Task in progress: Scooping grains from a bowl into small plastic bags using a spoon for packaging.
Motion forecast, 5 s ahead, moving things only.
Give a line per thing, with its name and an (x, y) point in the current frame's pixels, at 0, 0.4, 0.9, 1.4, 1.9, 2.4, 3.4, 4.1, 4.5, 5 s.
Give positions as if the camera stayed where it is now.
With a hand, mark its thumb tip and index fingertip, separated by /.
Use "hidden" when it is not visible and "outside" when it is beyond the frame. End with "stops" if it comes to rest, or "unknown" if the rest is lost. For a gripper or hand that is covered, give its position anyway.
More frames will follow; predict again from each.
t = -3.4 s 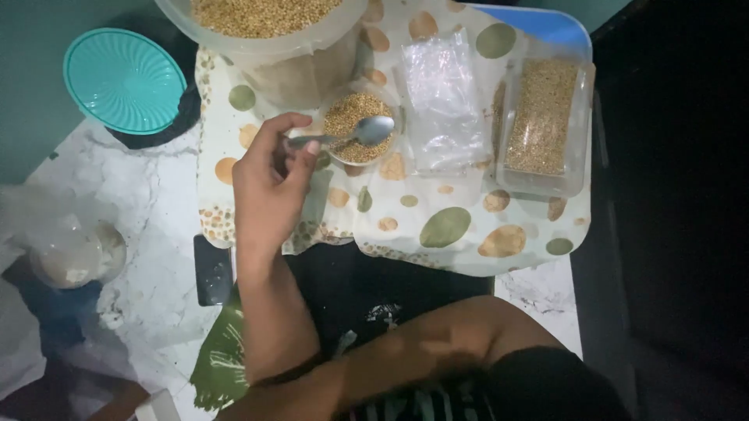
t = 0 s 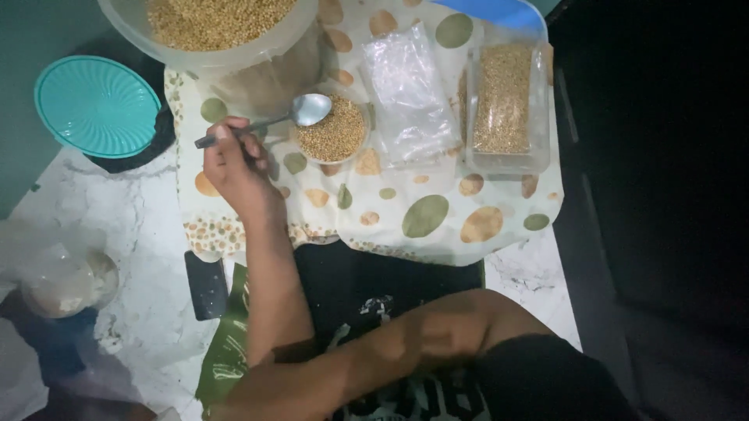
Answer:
metal spoon: (269, 122) (278, 136) (293, 134) (291, 133) (295, 133) (294, 128) (286, 123) (288, 120) (292, 127) (312, 119)
small clear plastic bag: (408, 96) (408, 96) (408, 96) (408, 96) (408, 96) (408, 96) (409, 111) (397, 164) (355, 208) (363, 224)
left hand: (222, 128)/(249, 130) (236, 138)/(261, 139) (249, 133)/(275, 134) (250, 132)/(278, 133) (255, 135)/(279, 137) (257, 134)/(280, 136) (249, 127)/(272, 130) (251, 127)/(274, 130) (250, 131)/(277, 131) (275, 118)/(290, 123)
right hand: (264, 350)/(275, 349) (285, 355)/(294, 363) (382, 284)/(404, 295) (378, 284)/(391, 284) (378, 280)/(393, 291) (398, 269)/(411, 272) (440, 83)/(380, 90) (417, 177)/(355, 128) (386, 215)/(334, 197) (369, 229)/(318, 218)

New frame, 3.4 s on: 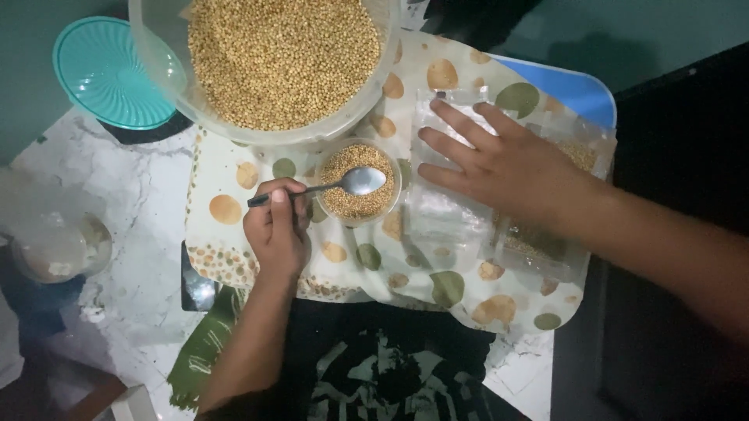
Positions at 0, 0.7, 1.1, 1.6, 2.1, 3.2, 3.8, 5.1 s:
metal spoon: (320, 188) (322, 188) (324, 188) (346, 175) (345, 176) (351, 181) (344, 179) (365, 293)
small clear plastic bag: (451, 187) (436, 332) (371, 287) (372, 279) (387, 258) (377, 281) (397, 288) (403, 288)
left hand: (279, 190)/(302, 191) (281, 193)/(305, 193) (278, 188)/(307, 188) (307, 172)/(321, 173) (301, 171)/(313, 171) (304, 178)/(313, 176) (312, 168)/(321, 191) (362, 302)/(362, 298)
right hand: (492, 173)/(427, 168) (458, 371)/(401, 298) (402, 315)/(352, 273) (378, 293)/(328, 267) (414, 251)/(347, 253) (422, 265)/(333, 271) (430, 272)/(346, 265) (428, 295)/(368, 274)

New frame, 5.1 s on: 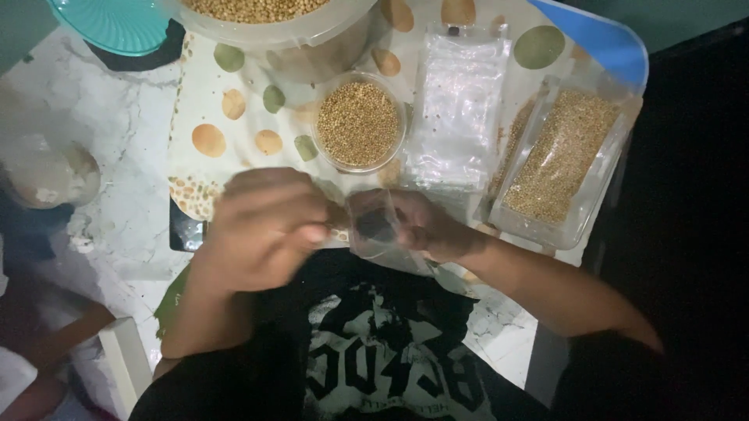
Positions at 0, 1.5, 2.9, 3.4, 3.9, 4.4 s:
metal spoon: (334, 223) (297, 118) (282, 146) (290, 112) (333, 124) (323, 121)
small clear plastic bag: (384, 234) (349, 226) (353, 210) (352, 212) (351, 214) (358, 217)
left hand: (327, 230)/(332, 231) (261, 104)/(292, 119) (239, 125)/(275, 142) (247, 109)/(281, 116) (307, 126)/(327, 126) (282, 115)/(313, 122)
right hand: (406, 238)/(347, 215) (348, 256)/(307, 215) (350, 239)/(311, 196) (347, 242)/(309, 196) (348, 251)/(302, 187) (347, 250)/(312, 206)

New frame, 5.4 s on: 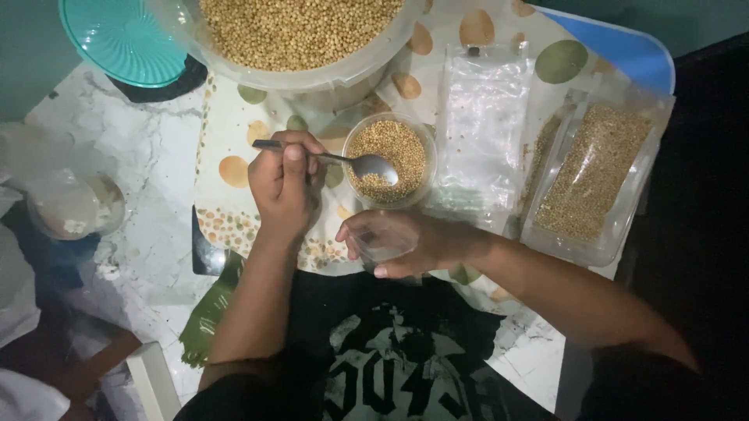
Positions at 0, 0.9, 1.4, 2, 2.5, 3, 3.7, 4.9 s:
metal spoon: (329, 157) (317, 209) (328, 165) (334, 168) (317, 172) (311, 209) (338, 169) (322, 163)
left hand: (291, 144)/(322, 152) (271, 199)/(304, 203) (285, 159)/(317, 162) (301, 155)/(329, 164) (270, 159)/(303, 165) (257, 203)/(297, 201) (305, 160)/(332, 166) (274, 159)/(309, 158)

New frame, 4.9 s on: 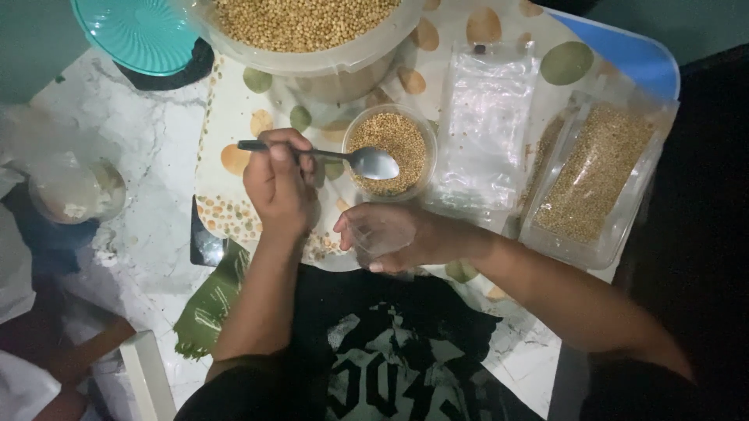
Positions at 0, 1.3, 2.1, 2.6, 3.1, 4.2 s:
metal spoon: (322, 153) (311, 174) (333, 155) (314, 171) (310, 185) (335, 161)
left hand: (274, 147)/(309, 149) (258, 171)/(299, 168) (298, 138)/(326, 148) (261, 153)/(297, 160) (249, 179)/(294, 175) (297, 145)/(327, 155)

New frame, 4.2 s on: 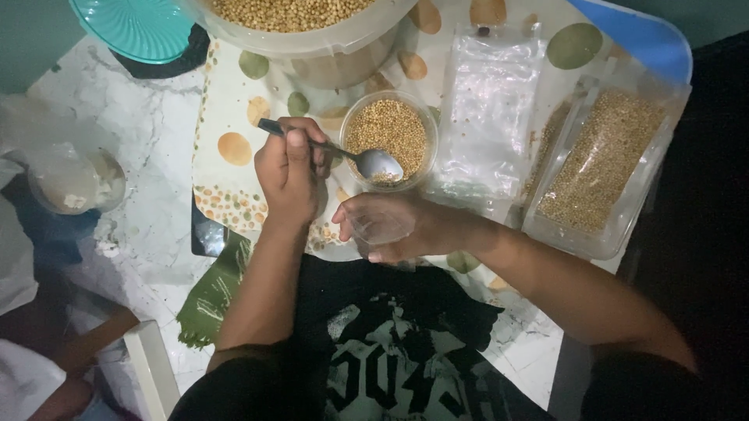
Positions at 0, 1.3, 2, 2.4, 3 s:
metal spoon: (332, 147) (334, 146) (331, 150) (327, 149) (310, 177)
left hand: (292, 130)/(325, 141) (297, 145)/(327, 145) (293, 139)/(328, 146) (284, 130)/(318, 139) (259, 164)/(300, 171)

